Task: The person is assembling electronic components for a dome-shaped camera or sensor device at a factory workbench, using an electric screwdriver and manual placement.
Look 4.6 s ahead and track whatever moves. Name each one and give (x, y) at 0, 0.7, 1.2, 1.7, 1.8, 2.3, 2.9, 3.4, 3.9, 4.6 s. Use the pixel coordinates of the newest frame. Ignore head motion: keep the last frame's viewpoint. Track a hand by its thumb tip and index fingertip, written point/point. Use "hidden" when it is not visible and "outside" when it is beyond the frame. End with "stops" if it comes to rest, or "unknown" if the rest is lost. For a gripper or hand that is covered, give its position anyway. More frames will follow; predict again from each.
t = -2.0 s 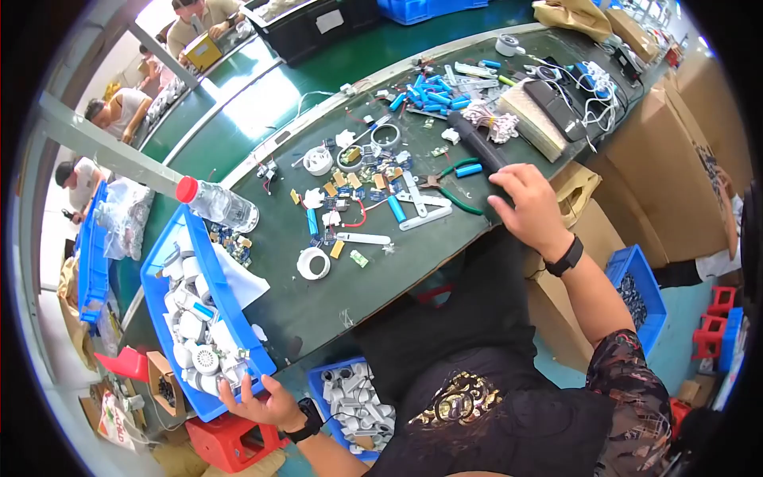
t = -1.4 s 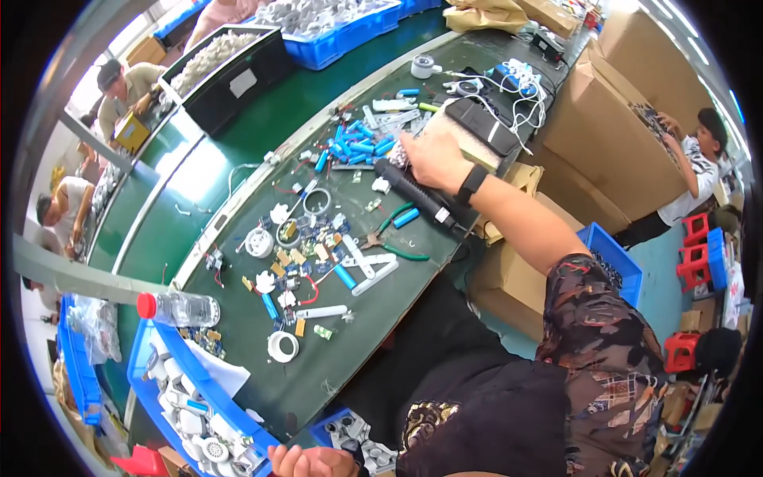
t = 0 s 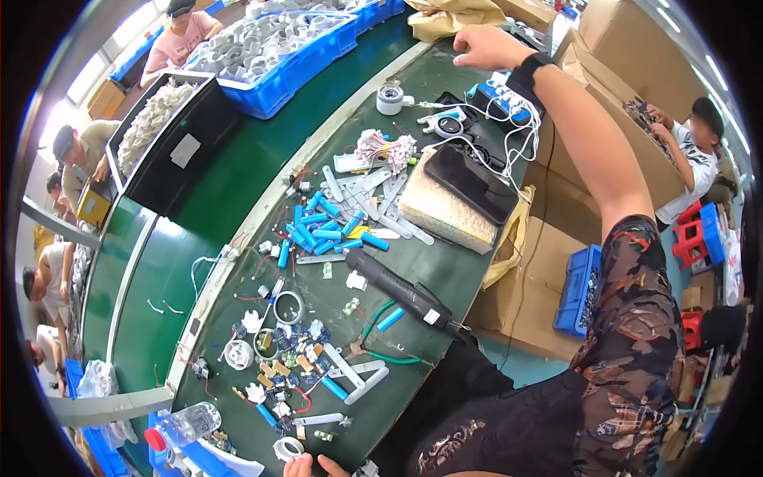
white mini fan with dangling battery handle: (390, 99) (390, 99) (390, 99) (390, 99) (390, 99) (390, 99) (394, 100) (392, 101) (391, 88) (448, 64)
left hand: (321, 454)/(307, 454) (320, 459)/(308, 460) (319, 456)/(308, 457) (318, 456)/(308, 457) (318, 456)/(308, 457) (317, 455)/(308, 456) (316, 455)/(308, 456) (316, 456)/(308, 457) (317, 455)/(309, 456) (459, 138)/(395, 116)
right hand: (457, 60)/(461, 48) (442, 97)/(440, 89) (428, 110)/(430, 102) (429, 108)/(431, 100) (429, 107)/(431, 100) (431, 107)/(431, 101) (404, 111)/(386, 80) (403, 115)/(382, 85) (399, 98)/(389, 76) (439, 90)/(423, 51)

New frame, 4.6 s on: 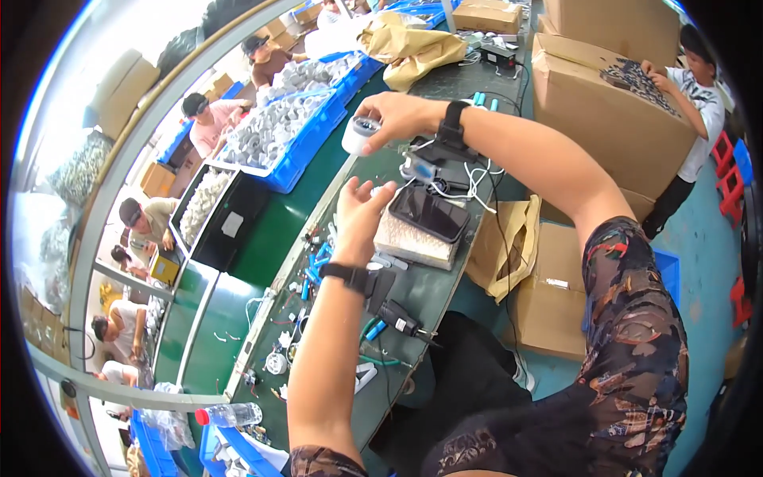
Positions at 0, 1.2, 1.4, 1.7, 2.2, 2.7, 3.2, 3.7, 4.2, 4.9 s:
white mini fan with dangling battery handle: (360, 135) (349, 158) (353, 156) (348, 155) (271, 199) (228, 364) outside outside stops
left hand: (392, 184)/(357, 178) (386, 154)/(370, 157) (391, 153)/(375, 155) (386, 152)/(367, 152) (312, 182)/(301, 184) (268, 322)/(264, 315) (273, 448)/(264, 438) (288, 467)/(273, 454) (288, 469)/(276, 456) (292, 470)/(279, 457)
right hand: (369, 153)/(358, 123) (393, 159)/(407, 157) (398, 158)/(411, 156) (397, 156)/(402, 157) (347, 178)/(325, 157) (298, 318)/(277, 322) (293, 445)/(277, 448) (304, 467)/(289, 470) (301, 471)/(287, 473) (305, 472)/(293, 473)

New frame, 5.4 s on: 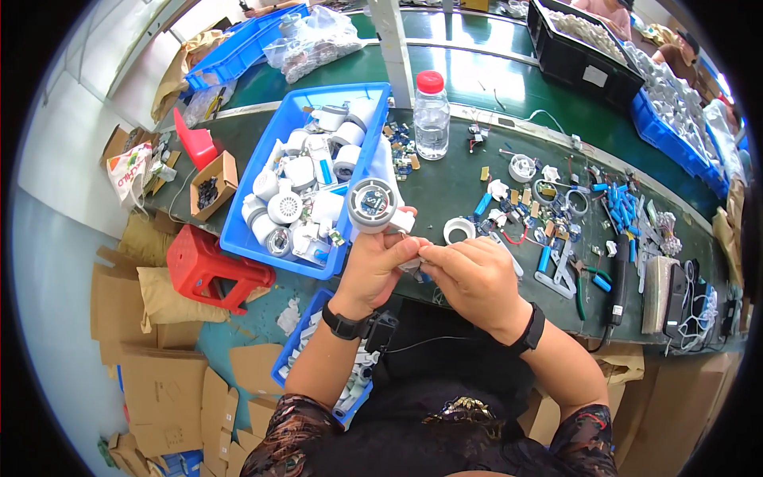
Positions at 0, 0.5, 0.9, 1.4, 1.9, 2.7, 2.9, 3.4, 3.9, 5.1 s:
white mini fan with dangling battery handle: (373, 205) (381, 238) (415, 240) (420, 222) (407, 238) (370, 157) (368, 154) (361, 161) stops
blue bin of white fan assemblies: (306, 179) (306, 179) (306, 179) (306, 179) (307, 183) (294, 178) (293, 175) (287, 174) stops
white hollow plastic ring: (459, 231) (459, 231) (459, 231) (459, 231) (459, 231) (459, 231) (459, 231) (459, 231) (459, 231) (500, 257)
left hand: (414, 243)/(410, 211) (409, 276)/(405, 238) (433, 298)/(433, 249) (249, 250)/(242, 250) (283, 249)/(289, 236) (269, 253)/(276, 239) (258, 252)/(272, 233) (208, 295)/(204, 281) (456, 274)/(449, 220) (513, 286)/(503, 231)
right hand: (431, 268)/(430, 254) (419, 286)/(434, 211) (408, 275)/(413, 228) (434, 220)/(407, 235) (410, 244)/(400, 252) (353, 161)/(355, 171) (353, 163)/(355, 167) (403, 263)/(399, 242) (521, 333)/(530, 318) (510, 284)/(520, 239)

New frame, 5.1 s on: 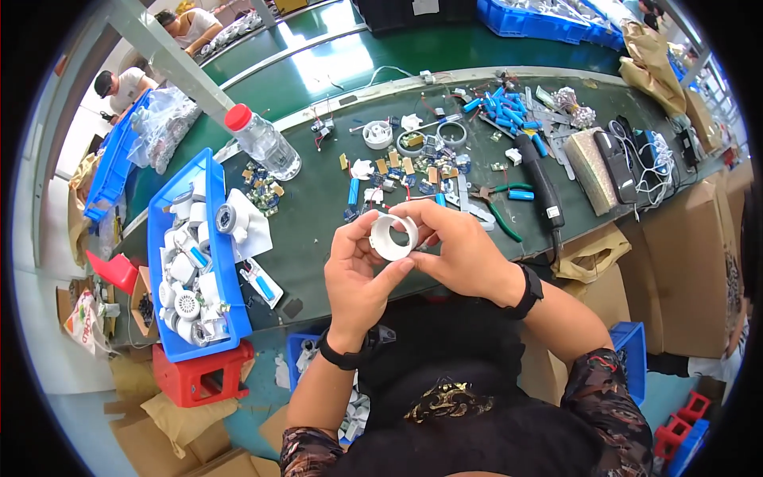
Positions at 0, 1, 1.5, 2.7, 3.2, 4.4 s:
white hollow plastic ring: (393, 236) (435, 37) (429, 70) outside hidden hidden
white spoked motor holder with wired circuit board: (378, 135) (378, 135) (378, 135) (378, 135) (378, 135) (380, 185)
left hand: (412, 261)/(375, 214) (369, 272)/(361, 261) (375, 276)/(365, 266) (378, 293)/(373, 275) (386, 286)/(378, 273) (374, 260)/(352, 238)
right hand: (411, 260)/(392, 213) (426, 53)/(425, 26) (417, 73)/(420, 68) outside outside (389, 211)/(375, 156)

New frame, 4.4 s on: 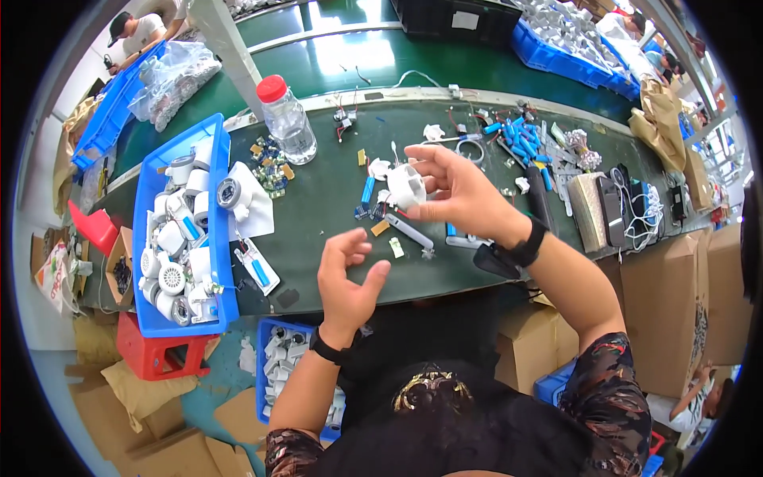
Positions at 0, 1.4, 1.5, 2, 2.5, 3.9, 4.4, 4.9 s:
white spoked motor holder with wired circuit board: (407, 187) (432, 251) (431, 253) (427, 267) (439, 254) (426, 275) (426, 276) (431, 273)
left hand: (383, 260)/(363, 234) (398, 286)/(386, 257) (398, 288)/(383, 254) (407, 289)/(389, 251) (414, 301)/(402, 283) (401, 284)/(398, 261) (387, 270)/(383, 245) (382, 275)/(376, 248)
right hand: (411, 215)/(404, 158) (464, 237)/(416, 244) (464, 240)/(416, 247) (451, 276)/(424, 249) (465, 233)/(428, 247) (445, 257)/(406, 255) (450, 257)/(408, 251) (455, 258)/(420, 243)

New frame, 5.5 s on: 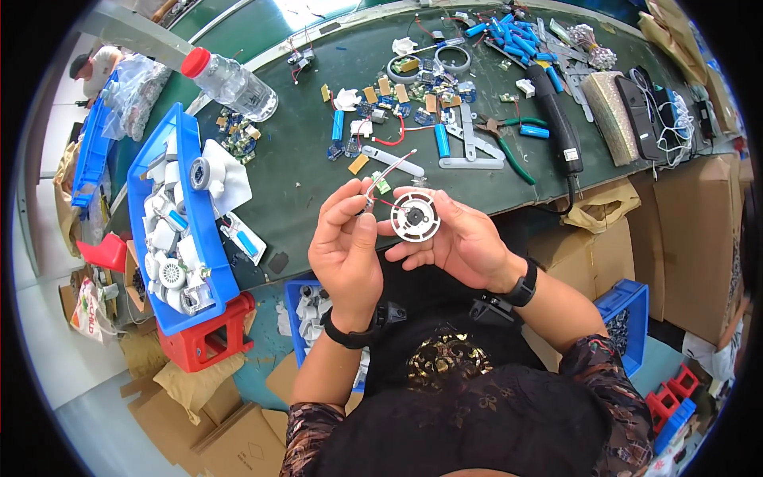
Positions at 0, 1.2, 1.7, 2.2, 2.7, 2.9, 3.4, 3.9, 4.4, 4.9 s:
white spoked motor holder with wired circuit board: (415, 216) (415, 210) (419, 213) (359, 213) (309, 204) (310, 211) (301, 206) stops
small dark component with red wires: (299, 62) (299, 62) (299, 62) (299, 62) (299, 62) (299, 62) (298, 69) (320, 74) (292, 82) (330, 118)
left hand: (365, 217)/(362, 197) (386, 246)/(361, 212) (419, 261)/(392, 226) (387, 240)/(335, 212) (336, 220)/(291, 212) (335, 226)/(292, 217) (324, 223)/(285, 207) (328, 219)/(286, 206) (329, 222)/(288, 208) (324, 218)/(284, 204)

